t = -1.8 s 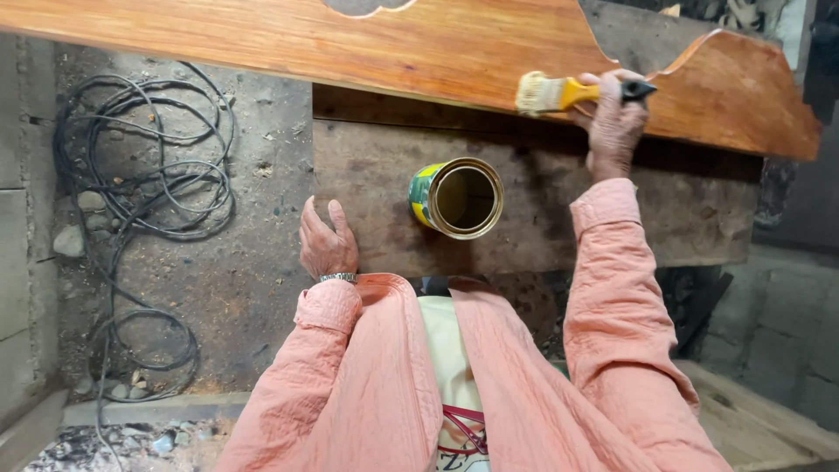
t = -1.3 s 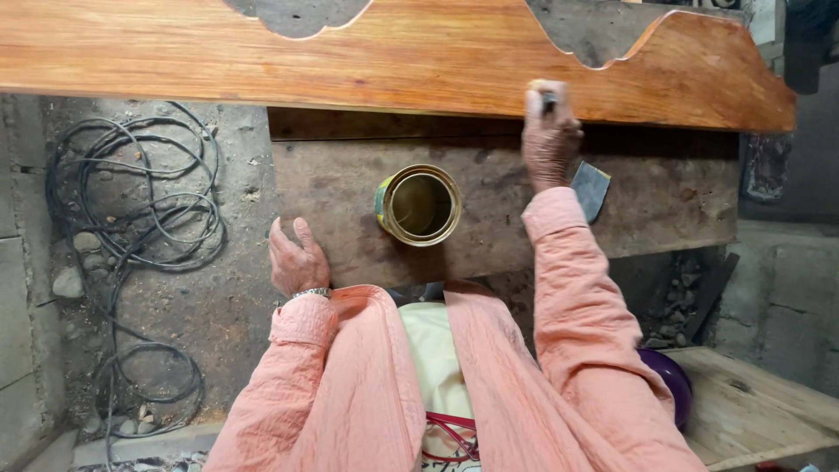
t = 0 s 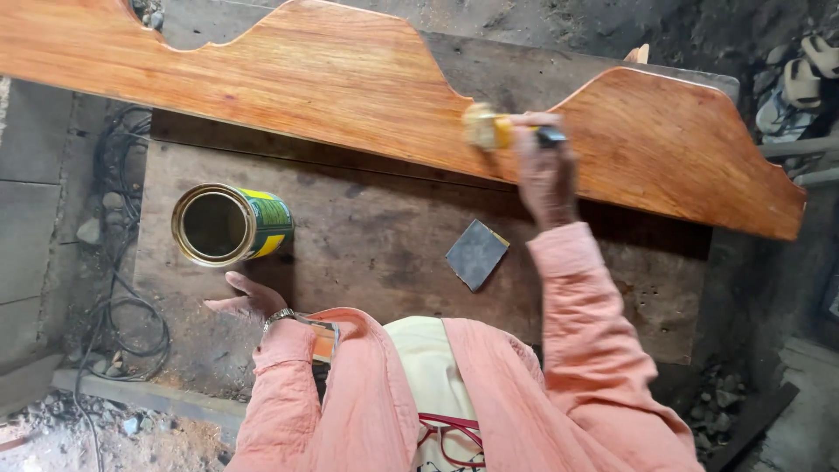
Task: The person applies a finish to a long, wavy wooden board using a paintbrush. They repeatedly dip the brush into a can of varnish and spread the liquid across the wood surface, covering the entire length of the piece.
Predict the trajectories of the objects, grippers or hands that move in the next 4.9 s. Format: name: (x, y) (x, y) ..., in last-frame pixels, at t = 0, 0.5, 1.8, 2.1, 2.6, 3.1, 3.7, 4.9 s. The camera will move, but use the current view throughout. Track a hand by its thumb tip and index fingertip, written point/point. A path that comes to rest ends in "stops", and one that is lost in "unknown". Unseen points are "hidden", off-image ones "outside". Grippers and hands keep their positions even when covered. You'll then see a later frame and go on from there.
yellow-handled paintbrush: (505, 130) (504, 118) (667, 181) (794, 188) (591, 177) (829, 175) (640, 155) (810, 184)
left hand: (229, 273)/(201, 304) (229, 273)/(198, 305) (235, 276)/(202, 301) (236, 278)/(214, 305) (235, 273)/(227, 310) (238, 274)/(221, 302) (259, 269)/(219, 285) (260, 268)/(221, 282)
right hand: (521, 126)/(519, 124) (493, 111)/(501, 115) (716, 167)/(716, 169) (803, 171)/(798, 168) (676, 144)/(637, 173) outside/(818, 156) (719, 100)/(692, 129) outside

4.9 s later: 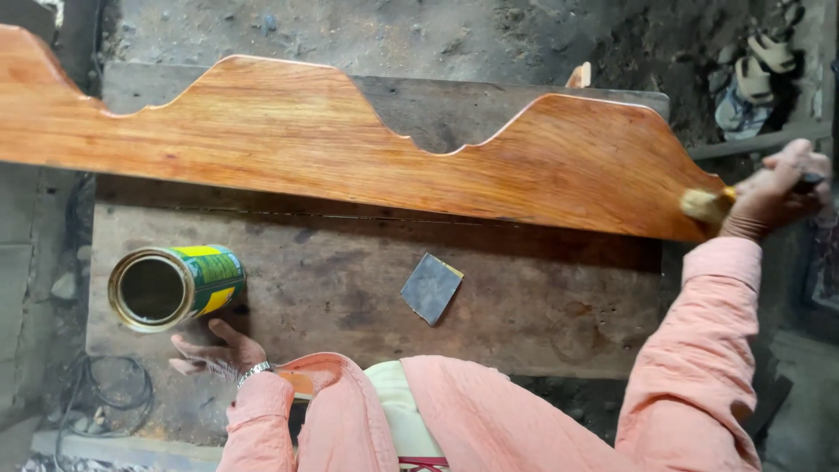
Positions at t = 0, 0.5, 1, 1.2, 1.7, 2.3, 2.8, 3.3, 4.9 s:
yellow-handled paintbrush: (734, 197) (487, 140) (757, 242) (772, 224) (537, 112) (611, 75) (646, 125) (640, 187) hidden
right hand: (806, 142)/(768, 162) (543, 92)/(518, 116) (830, 218)/(810, 236) (826, 194)/(822, 202) (580, 65)/(553, 96) (610, 42)/(595, 66) (753, 83)/(705, 111) (722, 158)/(672, 178) unknown

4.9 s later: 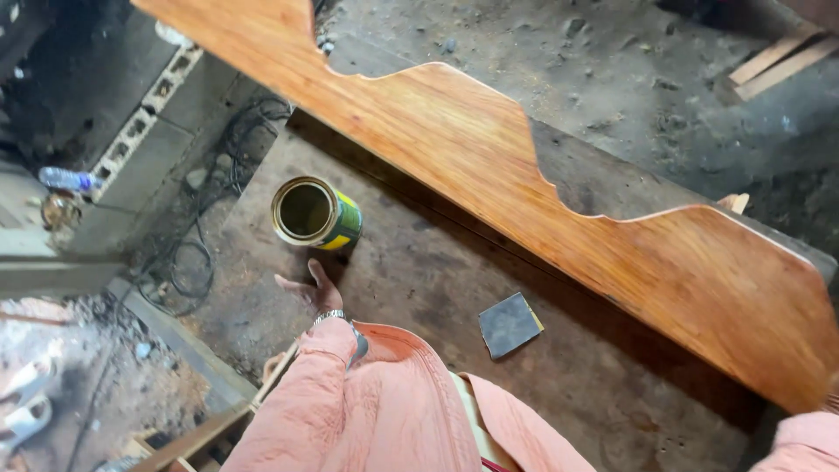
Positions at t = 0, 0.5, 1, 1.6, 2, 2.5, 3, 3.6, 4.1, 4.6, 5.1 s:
yellow-handled paintbrush: hidden (536, 202) (657, 265) (371, 126) (530, 234) (332, 104) (628, 285) (379, 94) (485, 78) (525, 96) (436, 71)
left hand: (313, 261)/(273, 275) (312, 262)/(268, 276) (335, 259)/(281, 209) (334, 255)/(298, 192) (327, 256)/(296, 189) (322, 259)/(296, 191) (324, 256)/(303, 192) (327, 256)/(305, 192) (328, 252)/(305, 192) (326, 245)/(303, 189) (323, 241)/(303, 191)

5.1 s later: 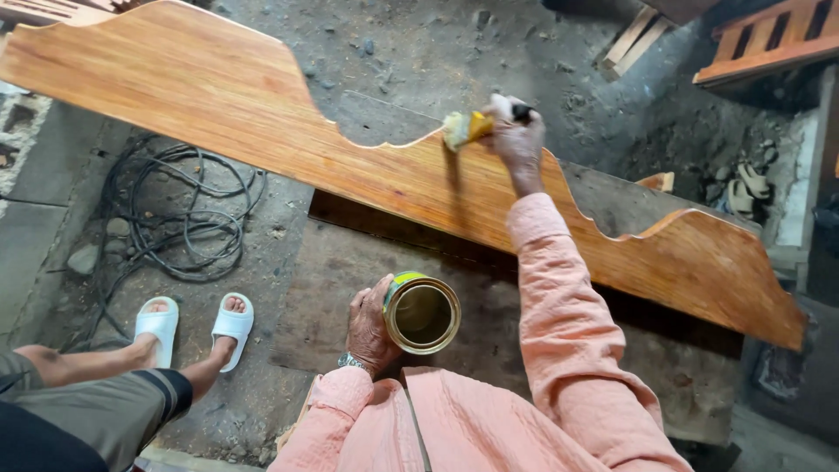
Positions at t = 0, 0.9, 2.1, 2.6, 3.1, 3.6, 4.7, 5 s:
yellow-handled paintbrush: (480, 125) (557, 217) (677, 267) (725, 319) (517, 236) (700, 288) (626, 262) (814, 328)
open green and yellow varnish can: (421, 312) (415, 307) (412, 308) (420, 308) (413, 309) (418, 310) (378, 296) (379, 295)
left hand: (415, 326)/(389, 285) (412, 338)/(389, 287) (419, 340)/(387, 286) (420, 341)/(386, 286) (415, 340)/(387, 286) (430, 349)/(380, 288) (417, 322)/(390, 287) (419, 320)/(390, 282)
right hand: (514, 95)/(504, 110) (587, 218)/(573, 213) (699, 266)/(684, 268) (746, 303)/(739, 307) (561, 234)/(551, 233) (711, 271)/(708, 289) (651, 263)/(643, 266) outside/(826, 325)

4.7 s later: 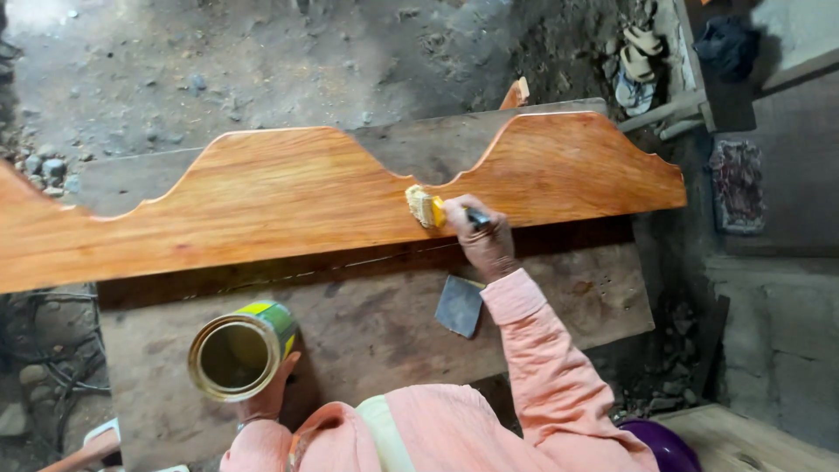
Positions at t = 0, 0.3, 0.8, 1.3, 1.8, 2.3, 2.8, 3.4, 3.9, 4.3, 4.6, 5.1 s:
yellow-handled paintbrush: (439, 211) (680, 179) (444, 210) (690, 292) (523, 322) (512, 309) (510, 296) (518, 305) (516, 308) (506, 272) (659, 239) (615, 190)
open green and yellow varnish can: (243, 350) (235, 352) (239, 347) (237, 337) (240, 336) (245, 359) (267, 357) (316, 334) (386, 328) (391, 330) (400, 326) (476, 303)
small gray sandpaper piece: (460, 305) (460, 305) (460, 305) (460, 305) (460, 305) (460, 305) (460, 305) (460, 305) (460, 305) (475, 291) (592, 251) (592, 251)
left hand: (296, 355)/(258, 333) (294, 354)/(247, 331) (294, 353)/(258, 334) (296, 350)/(236, 341) (294, 353)/(224, 341) (294, 363)/(182, 382) (300, 358)/(205, 386) (346, 340)/(262, 348) (409, 341)/(346, 331) (415, 342)/(361, 327) (425, 343)/(374, 326) (490, 316)/(456, 308)
right hand: (462, 202)/(458, 207) (700, 168)/(690, 171) (460, 214)/(460, 218) (725, 292)/(708, 292) (510, 322)/(517, 304) (469, 295)/(479, 285) (481, 287)/(482, 272) (482, 296)/(495, 297) (481, 294)/(492, 294) (503, 280)/(512, 284) (642, 237)/(648, 245) (664, 158)/(642, 169)

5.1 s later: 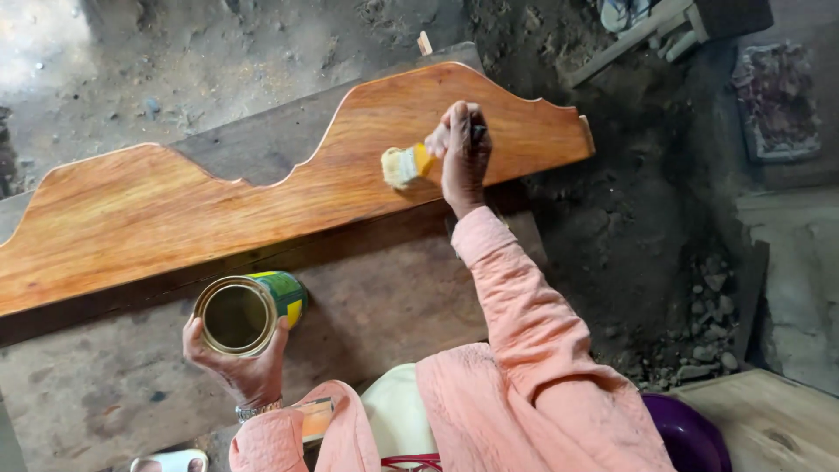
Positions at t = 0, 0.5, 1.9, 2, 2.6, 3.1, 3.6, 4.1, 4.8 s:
yellow-handled paintbrush: (425, 155) (578, 88) (581, 104) (581, 105) (501, 115) (521, 80) (459, 97) (490, 96) (672, 132)
open green and yellow varnish can: (248, 311) (255, 302) (235, 311) (235, 306) (232, 307) (231, 300) (233, 297) stops
left hand: (283, 321)/(197, 323) (286, 310)/(207, 320) (279, 303)/(197, 322) (277, 302)/(197, 319) (276, 298)/(196, 317) (277, 297)/(194, 311) (275, 294)/(190, 307) (280, 294)/(185, 301) (279, 295)/(191, 303)
right hand: (469, 105)/(457, 123) (619, 40)/(604, 54) unknown

